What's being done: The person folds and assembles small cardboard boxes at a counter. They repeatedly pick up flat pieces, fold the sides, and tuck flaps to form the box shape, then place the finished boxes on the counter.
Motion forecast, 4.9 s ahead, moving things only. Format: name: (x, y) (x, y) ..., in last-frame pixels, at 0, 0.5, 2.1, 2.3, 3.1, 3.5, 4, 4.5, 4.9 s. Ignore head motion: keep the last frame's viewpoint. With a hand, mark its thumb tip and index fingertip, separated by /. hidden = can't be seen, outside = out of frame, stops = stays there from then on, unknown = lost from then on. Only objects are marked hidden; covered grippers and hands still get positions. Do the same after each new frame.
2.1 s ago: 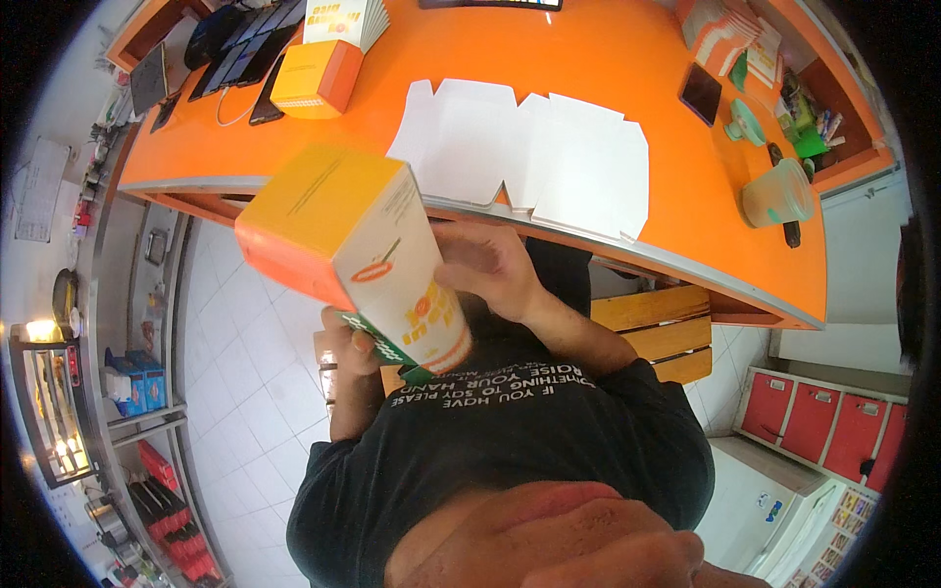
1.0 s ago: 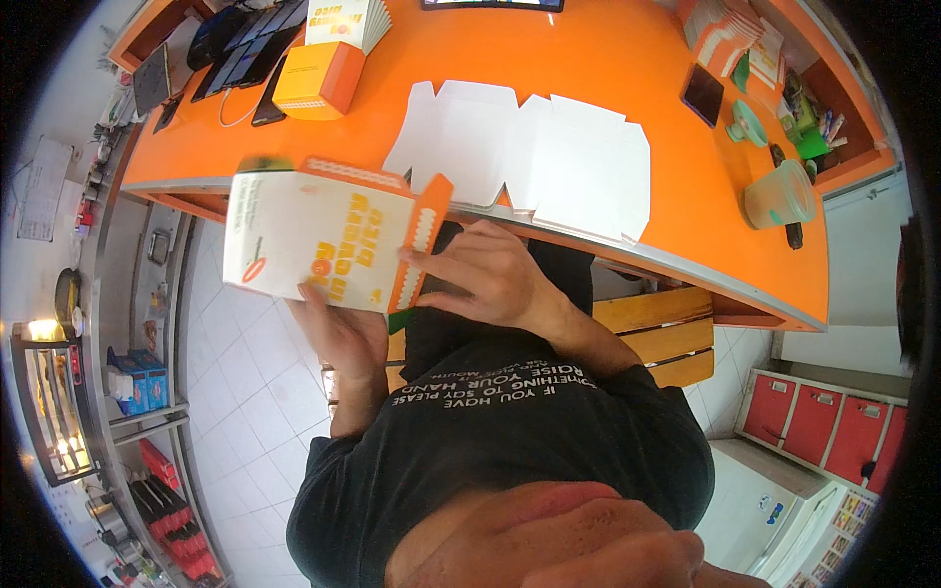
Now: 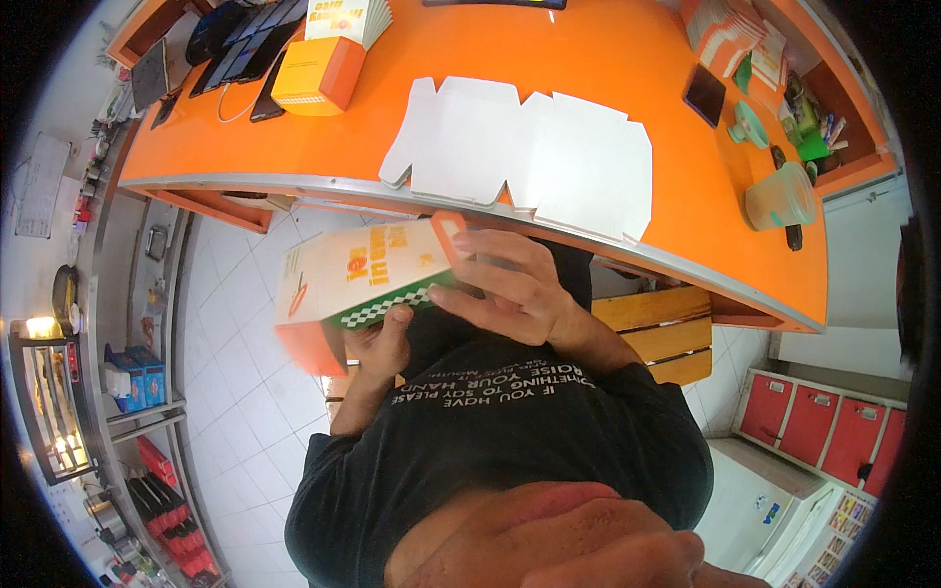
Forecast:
printed orange and white cardboard box: (365, 287) (347, 291) (371, 258) (369, 246) (371, 303) (362, 283) (414, 307) (414, 304) (378, 271)
left hand: (404, 319)/(372, 273) (405, 278)/(391, 270) (305, 326)/(338, 247) (340, 308)/(342, 253) (412, 297)/(406, 287) (429, 326)/(416, 286) (353, 301)/(368, 300) (372, 274)/(379, 265) (324, 271)/(281, 245)
right hand: (448, 297)/(445, 285) (435, 292)/(438, 280) (427, 311)/(422, 300) (429, 309)/(430, 296) (418, 322)/(436, 312) (413, 322)/(410, 294) (440, 282)/(434, 254) (434, 277)/(418, 258) (420, 288)/(406, 247)

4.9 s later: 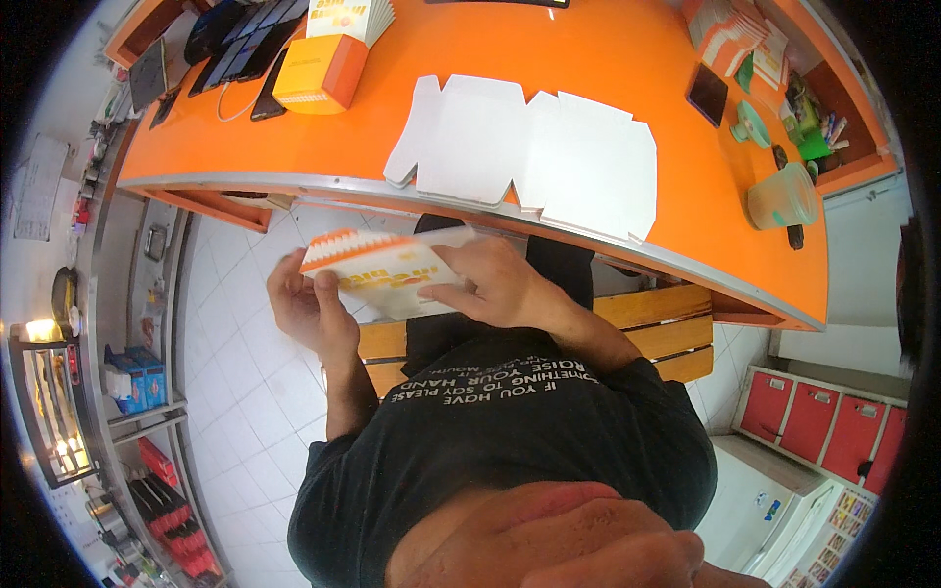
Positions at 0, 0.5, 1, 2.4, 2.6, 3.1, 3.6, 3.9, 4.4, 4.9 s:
printed orange and white cardboard box: (385, 272) (390, 235) (332, 52) (317, 33) stops
printed orange and white cardboard box: (529, 151) (529, 151) (529, 151) (529, 151) (528, 135) (539, 76) hidden outside outside outside
left hand: (331, 273)/(287, 246) (423, 275)/(314, 216) (329, 68)/(290, 45) (551, 258)/(578, 226) (560, 228)/(584, 202) (600, 152)/(612, 134) unknown
right hand: (429, 289)/(414, 248) (435, 251)/(409, 186) (501, 316)/(484, 271) (597, 130)/(593, 96) (597, 124)/(591, 92) (616, 59)/(613, 42) unknown

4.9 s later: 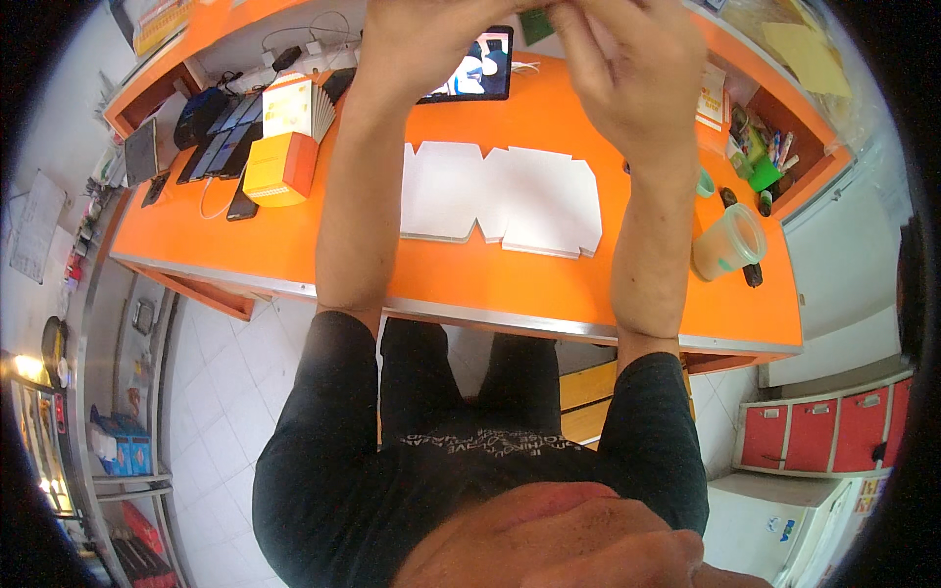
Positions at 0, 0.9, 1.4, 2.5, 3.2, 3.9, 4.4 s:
printed orange and white cardboard box: (535, 24) (279, 36) (289, 53) (553, 4) (551, 18) (480, 69) (428, 65)
left hand: outside outside outside (547, 1)/outside outside outside outside

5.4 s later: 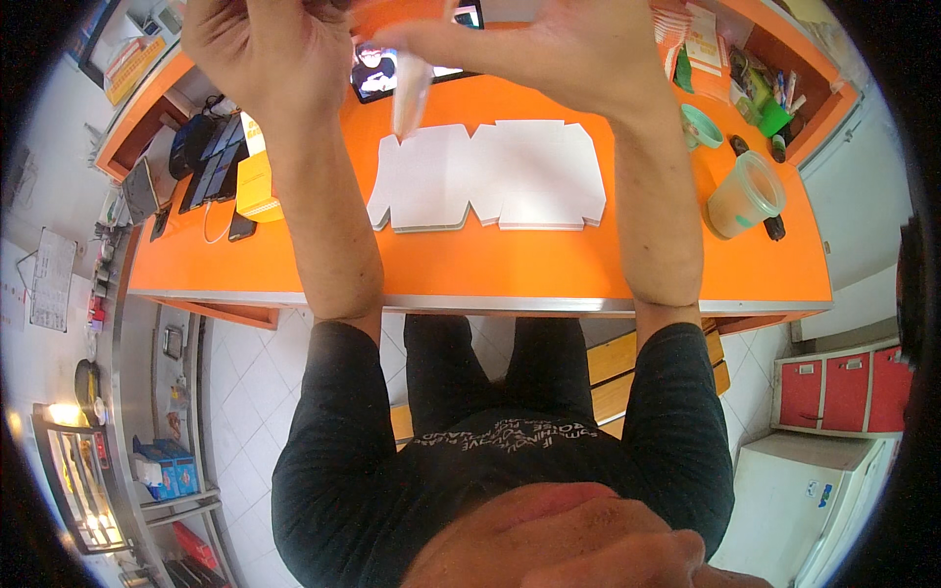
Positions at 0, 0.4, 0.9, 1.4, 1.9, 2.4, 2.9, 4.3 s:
printed orange and white cardboard box: (415, 66) (468, 24) (437, 100) (343, 86) (378, 47) (377, 38) (451, 42) (188, 114)
left hand: outside outside outside outside outside (193, 26)/outside outside outside

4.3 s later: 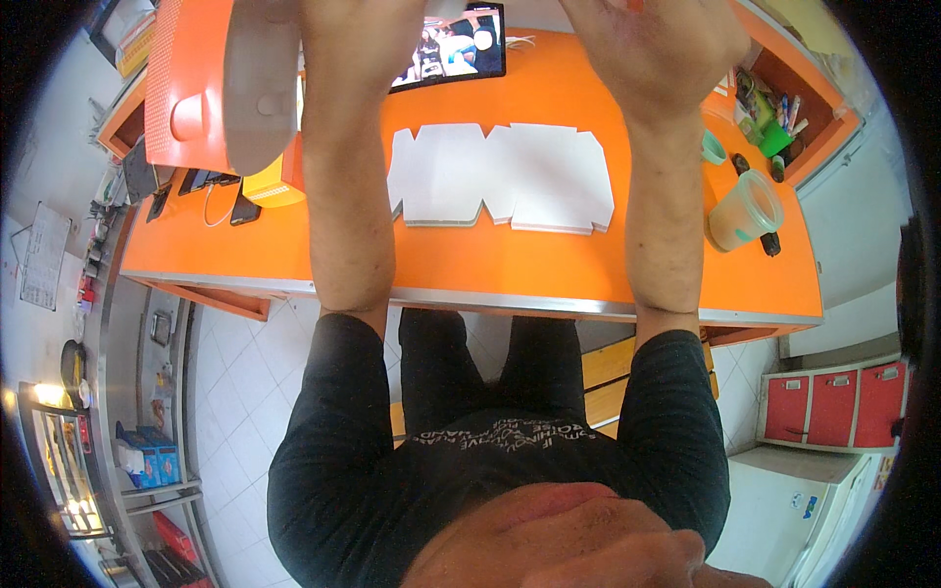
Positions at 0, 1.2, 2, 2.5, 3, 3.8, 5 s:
printed orange and white cardboard box: (228, 73) hidden (501, 24) (520, 29) (497, 37) (341, 47) (303, 142)
left hand: outside outside outside outside outside outside (315, 153)/(298, 126)
right hand: outside outside outside outside outside (460, 29)/outside (324, 131)/(336, 115)

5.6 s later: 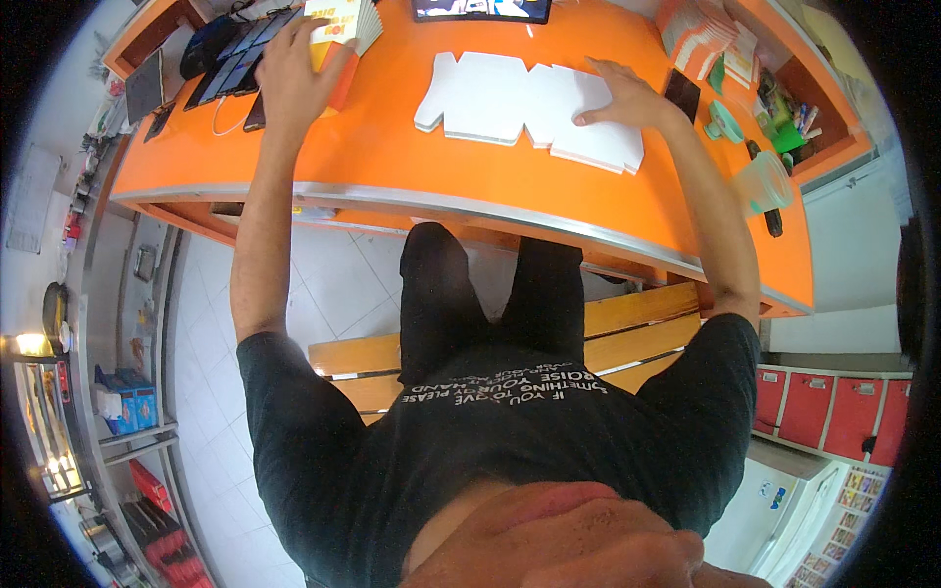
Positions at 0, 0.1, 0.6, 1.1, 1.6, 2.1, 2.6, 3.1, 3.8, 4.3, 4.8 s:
flat white-backed cardboard box blank: (529, 106) (529, 106) (529, 106) (545, 96) (584, 78) (567, 132) (569, 165) (562, 138) (532, 96) (522, 86) (597, 152)
left hand: (361, 50)/(333, 22) (419, 83)/(405, 47) (561, 177)/(562, 147) (546, 181)/(534, 122) (535, 74)/(527, 45) (530, 112)/(531, 103) (532, 136)/(553, 120) (537, 113)/(526, 91) (482, 88)/(474, 76) (507, 122)/(504, 116) (613, 206)/(592, 145)
right hand: (582, 123)/(592, 67) (581, 121)/(590, 70) (578, 123)/(591, 73) (606, 64)/(605, 55) (625, 98)/(617, 79) (601, 133)/(598, 116) (611, 154)/(593, 127) (603, 133)/(598, 119) (673, 89)/(614, 83) (642, 95)/(623, 86) (643, 109)/(652, 76)

